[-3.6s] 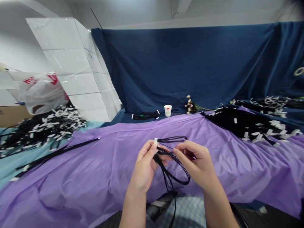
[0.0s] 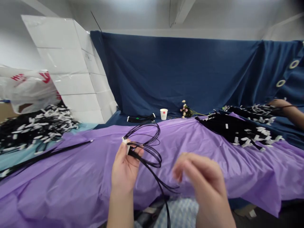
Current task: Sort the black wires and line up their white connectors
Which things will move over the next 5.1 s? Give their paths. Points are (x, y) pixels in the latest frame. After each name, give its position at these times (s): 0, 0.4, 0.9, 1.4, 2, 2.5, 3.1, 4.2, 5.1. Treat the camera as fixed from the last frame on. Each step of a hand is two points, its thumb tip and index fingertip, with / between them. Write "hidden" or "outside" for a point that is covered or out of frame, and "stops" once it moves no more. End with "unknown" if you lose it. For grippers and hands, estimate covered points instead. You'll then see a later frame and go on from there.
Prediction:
black wire harness with white connectors: (145, 152) (151, 157) (146, 158) (145, 158) (152, 159) (146, 156) (153, 161) (156, 160) (165, 167)
left hand: (127, 142)/(129, 141) (131, 145)/(135, 146) (129, 148)/(135, 151) (132, 147)/(137, 149) (139, 145)/(143, 144) (134, 147)/(137, 142) (141, 144)/(142, 146) (144, 145)/(144, 148) (157, 147)/(157, 151)
right hand: (180, 166)/(173, 179) (151, 160)/(150, 163) (146, 162)/(142, 162) (149, 157)/(146, 159) (169, 146)/(163, 134) (191, 135)/(182, 132) (164, 153)/(164, 156) (162, 150)/(162, 156) (163, 150)/(160, 152)

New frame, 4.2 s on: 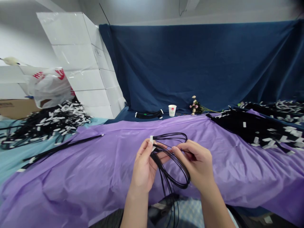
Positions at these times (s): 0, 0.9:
black wire harness with white connectors: (168, 157) (179, 165)
left hand: (156, 141)/(155, 144) (169, 143)/(169, 148)

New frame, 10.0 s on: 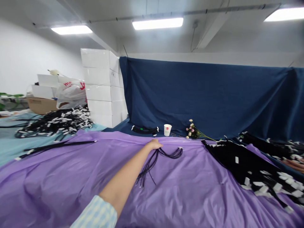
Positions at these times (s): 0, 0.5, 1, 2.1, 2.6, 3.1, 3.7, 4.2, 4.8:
black wire harness with white connectors: (157, 157) (159, 163) (162, 172) (160, 173) (157, 178) (157, 176) (155, 171) (156, 173) (160, 179)
left hand: (164, 145)/(161, 143) (164, 149)/(163, 149) (163, 154)/(161, 155) (152, 161)/(148, 157) (150, 158)/(150, 159) (150, 150)/(150, 157) (136, 147)/(138, 155) (139, 146)/(142, 155) (148, 152)/(148, 157)

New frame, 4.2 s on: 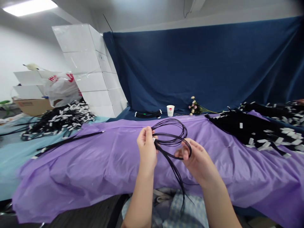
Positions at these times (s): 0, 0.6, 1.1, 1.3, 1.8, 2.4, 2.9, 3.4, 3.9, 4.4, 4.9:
black wire harness with white connectors: (171, 144) (175, 149) (175, 152) (174, 150) (172, 150) (172, 153) (172, 152) (178, 162) (179, 168) stops
left hand: (150, 124)/(153, 132) (160, 127)/(160, 133) (160, 128)/(161, 135) (159, 127)/(160, 134) (157, 125)/(160, 133) (157, 125)/(159, 134) (158, 126)/(160, 134) (165, 129)/(165, 138) (174, 135)/(169, 143) (174, 135)/(168, 144) (172, 134)/(168, 141)
right hand: (186, 142)/(182, 145) (165, 156)/(165, 153) (168, 155)/(167, 154) (167, 152)/(168, 152) (182, 151)/(183, 153) (188, 150)/(183, 151) (200, 135)/(192, 138) (226, 148)/(221, 134) (185, 152)/(185, 158) (184, 154)/(184, 161) (185, 156)/(181, 160)

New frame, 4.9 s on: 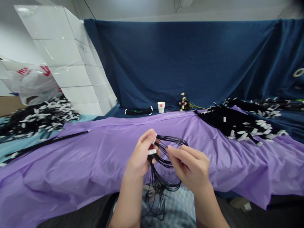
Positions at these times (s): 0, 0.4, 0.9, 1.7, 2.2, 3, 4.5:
black wire harness with white connectors: (163, 165) (163, 164) (161, 164) (159, 148) (170, 146) (160, 144) (164, 144)
left hand: (158, 130)/(155, 138) (159, 131)/(156, 138) (161, 131)/(157, 137) (140, 123)/(146, 131) (152, 125)/(156, 134) (149, 125)/(151, 135) (151, 129)/(156, 136)
right hand: (172, 152)/(167, 156) (172, 151)/(167, 153) (170, 146)/(165, 151) (176, 143)/(175, 150) (168, 140)/(167, 153) (158, 149)/(157, 150) (190, 134)/(185, 133)

